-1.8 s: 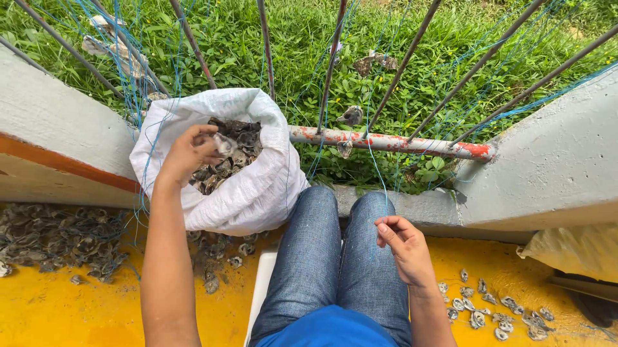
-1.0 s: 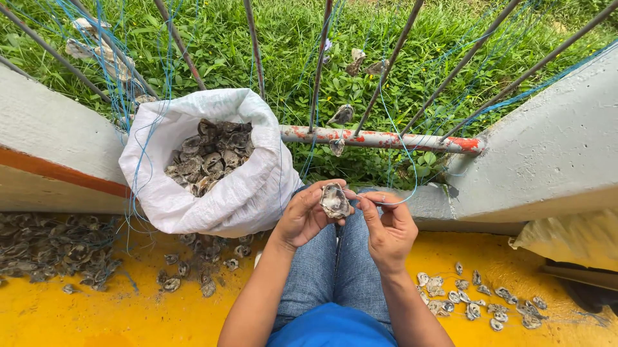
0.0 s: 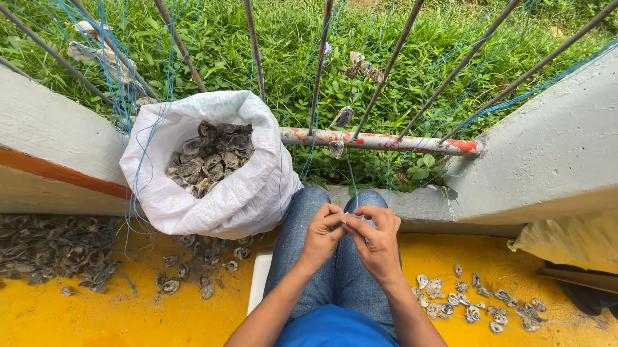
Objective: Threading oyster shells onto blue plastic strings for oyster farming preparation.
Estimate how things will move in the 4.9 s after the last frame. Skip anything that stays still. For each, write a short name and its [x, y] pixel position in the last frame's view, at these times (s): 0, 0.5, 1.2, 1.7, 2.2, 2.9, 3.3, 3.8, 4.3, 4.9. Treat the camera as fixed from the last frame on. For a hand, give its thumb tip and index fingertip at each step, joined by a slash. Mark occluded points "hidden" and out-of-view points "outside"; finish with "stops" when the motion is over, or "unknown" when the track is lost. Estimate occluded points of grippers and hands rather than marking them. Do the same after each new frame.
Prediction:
pale oyster shell: [345, 224] [342, 145] [348, 146] [345, 148] [340, 143] [346, 149] [351, 155] [349, 158] [338, 142] [335, 137]
blue plastic string: [352, 178] [360, 189] [357, 178] [360, 144] [348, 140] [351, 176] [353, 180] [350, 185] [348, 181] [344, 185]
left hand: [350, 226]/[350, 216] [346, 155]/[338, 144] [350, 152]/[347, 139] [351, 152]/[349, 145] [347, 153]/[344, 147] [351, 155]/[348, 148] [354, 161]/[352, 155] [357, 163]/[354, 159] [345, 149]/[339, 141] [201, 151]/[190, 150]
right hand: [346, 229]/[345, 218] [396, 220]/[391, 213] [366, 206]/[364, 205] [374, 141]/[377, 137] [351, 146]/[355, 144] [356, 213]/[352, 196] [357, 215]/[353, 200] [354, 211]/[349, 200] [349, 209]/[345, 202] [341, 218]/[338, 215]

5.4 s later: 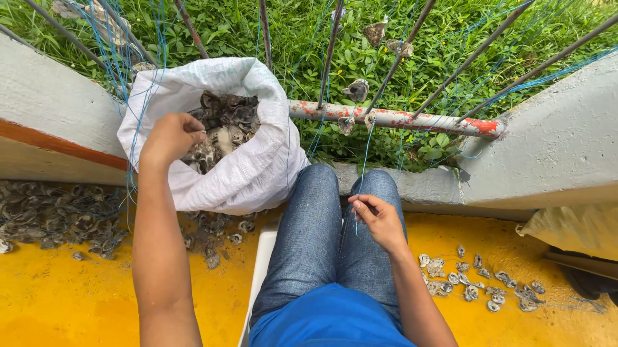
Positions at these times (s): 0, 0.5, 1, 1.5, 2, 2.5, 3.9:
grey oyster shell: hidden hidden hidden hidden hidden [215, 133] [357, 193]
blue plastic string: [364, 168] [362, 168] [363, 168] [365, 167] [364, 169] [365, 166] [401, 159]
left hand: [203, 138]/[200, 132] [188, 137]/[187, 128] [194, 147]/[199, 140] [211, 138]/[193, 116] [202, 125]/[195, 110] [213, 123]/[212, 122] [347, 192]/[350, 181]
right hand: [355, 206]/[349, 202] [356, 206]/[350, 202] [357, 206]/[351, 203] [358, 207]/[352, 204] [359, 208]/[353, 204] [358, 207]/[351, 203] [373, 183]/[377, 182]

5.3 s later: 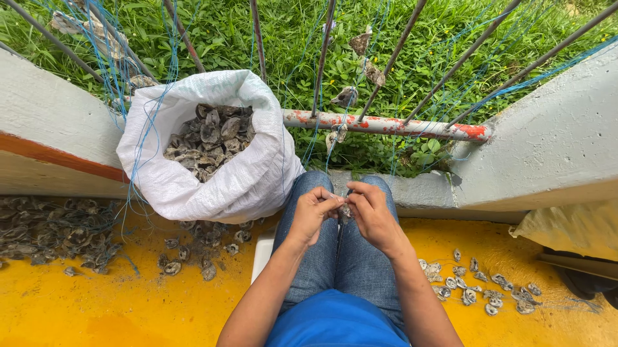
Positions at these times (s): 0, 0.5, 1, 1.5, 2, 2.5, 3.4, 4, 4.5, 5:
grey oyster shell: [345, 211] [338, 222] [344, 219] [347, 211] [348, 202] [344, 203] [340, 201] [338, 200] [345, 211] [363, 210]
blue plastic string: [327, 168] [339, 174] [330, 172] [321, 166] [332, 164] [327, 164] [347, 168] [353, 174] [365, 169] [367, 174]
right hand: [351, 205]/[350, 197] [351, 208]/[350, 202] [354, 212]/[351, 206] [364, 204]/[364, 202] [364, 198]/[364, 194] [356, 206]/[356, 198] [346, 204]/[338, 190] [343, 200]/[343, 198] [346, 202]/[350, 197] [364, 193]/[374, 208]

